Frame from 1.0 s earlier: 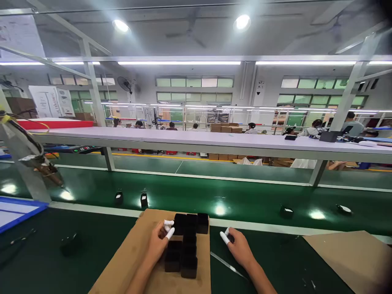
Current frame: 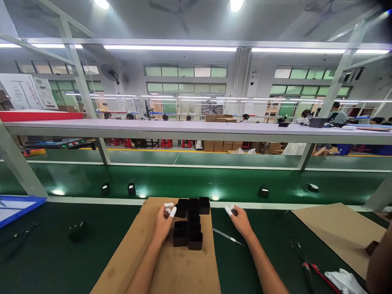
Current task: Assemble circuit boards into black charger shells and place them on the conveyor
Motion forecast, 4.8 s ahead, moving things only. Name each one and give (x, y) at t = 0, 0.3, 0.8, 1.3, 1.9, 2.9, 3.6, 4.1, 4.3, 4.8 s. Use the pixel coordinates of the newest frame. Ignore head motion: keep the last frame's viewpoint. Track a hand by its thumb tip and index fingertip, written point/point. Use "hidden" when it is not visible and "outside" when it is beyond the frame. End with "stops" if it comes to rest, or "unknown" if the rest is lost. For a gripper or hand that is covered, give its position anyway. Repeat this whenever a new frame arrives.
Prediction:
left hand: (176, 209)/(173, 207) (175, 208)/(172, 207) (171, 214)/(171, 209) (171, 210)/(168, 215) (164, 207)/(166, 208) (170, 208)/(166, 217) unknown
right hand: (229, 211)/(231, 217) (228, 214)/(229, 219) (227, 214)/(229, 219) (229, 216)/(229, 219) (226, 214)/(229, 220) (227, 216)/(229, 220) (226, 215)/(229, 220) (227, 217)/(229, 220) (228, 217)/(229, 221) (230, 219)/(229, 221)

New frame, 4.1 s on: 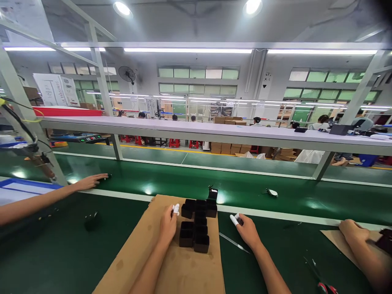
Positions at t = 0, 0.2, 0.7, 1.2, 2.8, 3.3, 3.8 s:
green circuit board with white pad and plug cap: (273, 193) (273, 193) (273, 193) (273, 193) (225, 185) (231, 188) (270, 210)
left hand: (177, 207)/(175, 215) (178, 209)/(172, 219) (175, 206)/(175, 212) (177, 207)/(177, 208) (178, 208)/(171, 219) (183, 204)/(179, 211) (188, 207)/(183, 207)
right hand: (235, 221)/(236, 225) (236, 221)/(237, 226) (238, 224)/(237, 225) (236, 222)/(236, 225) (231, 188)/(234, 185) (226, 191)/(232, 188) (242, 210)/(245, 204)

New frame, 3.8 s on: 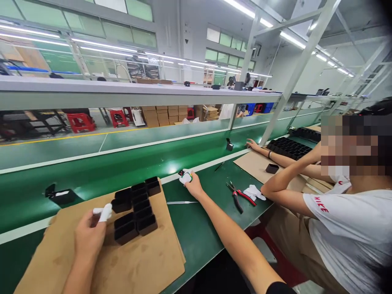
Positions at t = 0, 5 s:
black charger shell: (124, 222) (137, 180)
left hand: (112, 209)/(106, 211) (140, 180)/(102, 175)

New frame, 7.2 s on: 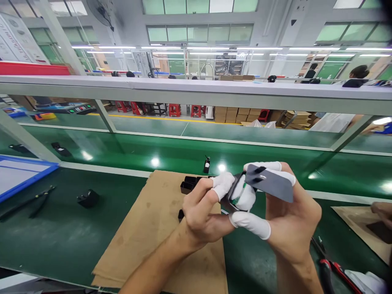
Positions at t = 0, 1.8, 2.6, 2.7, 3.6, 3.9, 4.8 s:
green circuit board with white pad and plug cap: (250, 192) hidden hidden hidden hidden hidden outside
black charger shell: (232, 196) outside outside outside outside outside outside
left hand: (243, 204)/(234, 188) outside unknown

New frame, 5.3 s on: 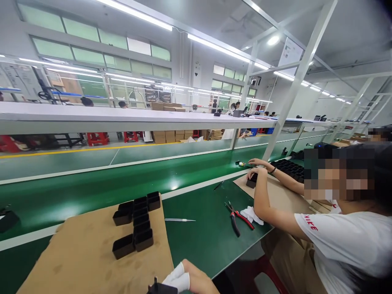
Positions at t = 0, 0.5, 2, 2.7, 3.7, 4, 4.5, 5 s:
green circuit board with white pad and plug cap: (158, 287) (141, 279) outside outside outside outside outside outside
black charger shell: (165, 291) outside outside outside outside outside outside outside
right hand: outside outside/(160, 276) outside outside outside outside outside outside

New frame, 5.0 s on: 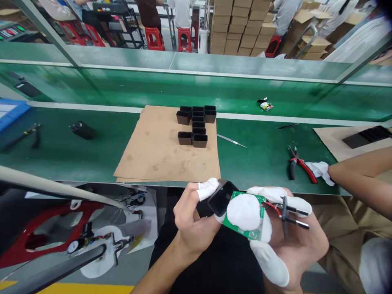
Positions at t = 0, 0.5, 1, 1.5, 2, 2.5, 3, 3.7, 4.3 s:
green circuit board with white pad and plug cap: (248, 214) (236, 207) (232, 205) (232, 204) (232, 201) (217, 177) (192, 133) (183, 157) (200, 158)
black charger shell: (219, 198) (216, 198) (216, 197) (216, 197) (218, 198) (216, 198) (199, 158) (197, 174) (201, 168)
left hand: (224, 200)/(216, 192) (224, 203)/(217, 192) (227, 205)/(218, 194) (226, 203)/(218, 192) (227, 203)/(220, 193) (223, 199)/(205, 178) (195, 171)/(191, 159) (205, 188)/(191, 175) (195, 179)/(197, 170)
right hand: (247, 234)/(275, 204) (229, 225)/(265, 202) (226, 219)/(254, 198) (227, 218)/(253, 201) (224, 214)/(249, 196) (232, 213)/(233, 182) (211, 167)/(207, 139) (211, 172)/(207, 155) (195, 173)/(201, 161)

